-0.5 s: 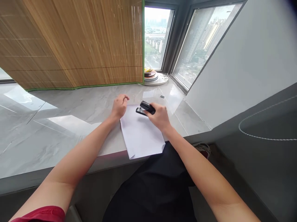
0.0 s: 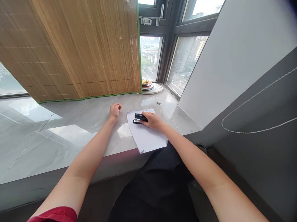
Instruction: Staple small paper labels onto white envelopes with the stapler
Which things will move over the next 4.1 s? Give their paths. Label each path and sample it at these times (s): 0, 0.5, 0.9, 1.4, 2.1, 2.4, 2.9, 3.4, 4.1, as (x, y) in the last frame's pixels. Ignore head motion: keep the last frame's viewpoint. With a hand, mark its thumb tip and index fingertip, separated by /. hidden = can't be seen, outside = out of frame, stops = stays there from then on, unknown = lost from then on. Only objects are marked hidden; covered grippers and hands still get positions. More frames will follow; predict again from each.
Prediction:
black stapler: (140, 119) (158, 115) (158, 115) (158, 115) (158, 115) (154, 116) (117, 125) (116, 126) (115, 125)
white paper envelope with label: (147, 131) (162, 124) (162, 124) (162, 124) (162, 124) (158, 126) (120, 139) stops
left hand: (120, 109)/(121, 109) (120, 108)/(118, 110) (119, 108)/(114, 111) (122, 111)/(116, 113) (127, 115)/(123, 116) (123, 110)/(119, 112) (77, 105)/(80, 114) (77, 103)/(85, 113) (88, 103)/(89, 113)
right hand: (141, 122)/(144, 120) (170, 107)/(168, 113) (170, 112)/(169, 117) (166, 110)/(163, 106) (156, 108)/(155, 102) (151, 109)/(151, 105) (120, 116)/(121, 111) (145, 106)/(145, 111) (116, 131)/(118, 127)

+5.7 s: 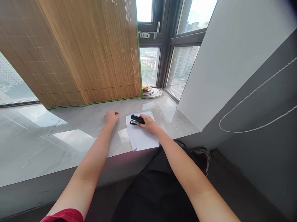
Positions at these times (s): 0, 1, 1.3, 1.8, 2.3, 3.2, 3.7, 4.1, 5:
black stapler: (137, 120) (135, 120) (139, 123) (140, 123) (137, 120) (132, 115) (136, 124) (131, 127) (138, 125)
left hand: (118, 115)/(119, 115) (126, 123)/(128, 121) (129, 129)/(129, 121) (129, 130)/(129, 122) (129, 128)/(127, 119) (114, 117)/(114, 115) (118, 120)/(116, 116) (125, 118)/(123, 114) (111, 111)/(112, 114)
right hand: (138, 124)/(139, 121) (138, 124)/(139, 122) (142, 123)/(140, 120) (148, 118)/(152, 121) unknown

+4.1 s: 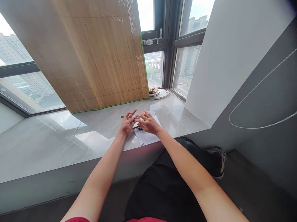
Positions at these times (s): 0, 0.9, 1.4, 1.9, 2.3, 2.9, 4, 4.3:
black stapler: (140, 126) (147, 124) (147, 124) (142, 124) stops
left hand: (135, 117)/(132, 114) (122, 112)/(123, 115) (122, 120)/(125, 118) (126, 118)/(126, 118) (135, 120)/(135, 118) (137, 125)/(136, 123) stops
right hand: (138, 123)/(135, 123) (164, 113)/(162, 114) (164, 111)/(161, 109) (141, 125)/(141, 122) stops

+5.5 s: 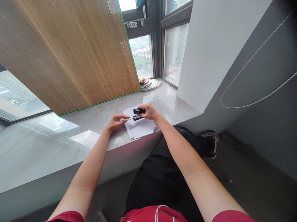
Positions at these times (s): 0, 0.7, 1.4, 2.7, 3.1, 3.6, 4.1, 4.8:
black stapler: (139, 113) (141, 110) (156, 104) (155, 106) (150, 107) (149, 108) (148, 108) (150, 106)
white paper envelope with label: (140, 123) (140, 123) (140, 123) (133, 124) stops
left hand: (128, 121)/(129, 118) (131, 117)/(128, 115) (132, 109)/(135, 110) (143, 120)/(148, 113) stops
right hand: (138, 115)/(136, 111) (138, 112)/(137, 108) (152, 105)/(151, 101) (148, 107)/(148, 105) (144, 109)/(143, 107) (143, 109)/(141, 109) (143, 109)/(141, 109) (145, 107)/(143, 106)

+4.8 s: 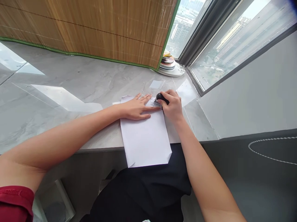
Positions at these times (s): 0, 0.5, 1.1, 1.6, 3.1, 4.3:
black stapler: (161, 99) (171, 98) (134, 105) (168, 109) stops
left hand: (150, 117)/(158, 109) (144, 103)/(146, 102) (137, 95)/(138, 92) (124, 74)/(122, 81) (120, 68)/(109, 78) (120, 68)/(110, 78)
right hand: (159, 99)/(156, 96) (170, 101)/(173, 98) (137, 111)/(139, 108) (177, 96)/(183, 105) (193, 105)/(190, 111) (183, 94)/(180, 96)

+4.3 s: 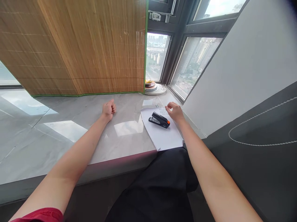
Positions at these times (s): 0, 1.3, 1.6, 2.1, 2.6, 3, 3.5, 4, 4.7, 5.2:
black stapler: (159, 120) (159, 120) (159, 120) (109, 124) (137, 117) (137, 120) (140, 125) (140, 125) (137, 124) (128, 118)
white paper envelope with label: (162, 129) (162, 129) (162, 129) (162, 129) (140, 130) (142, 132) stops
left hand: (115, 99)/(109, 107) (73, 92)/(75, 105) (73, 94)/(75, 105) (77, 93)/(78, 104) (108, 97)/(100, 105) (126, 120)/(128, 120) (125, 121)/(126, 120) (122, 115)/(124, 114) (117, 106)/(124, 106) (117, 105)/(126, 108)
right hand: (167, 107)/(166, 109) (135, 101)/(134, 108) (144, 104)/(146, 111) (113, 129)/(112, 126) (138, 122)/(140, 120) (139, 123)/(138, 119) (150, 117)/(147, 119) (152, 119)/(158, 123) (142, 128)/(139, 123) (135, 119)/(127, 119)

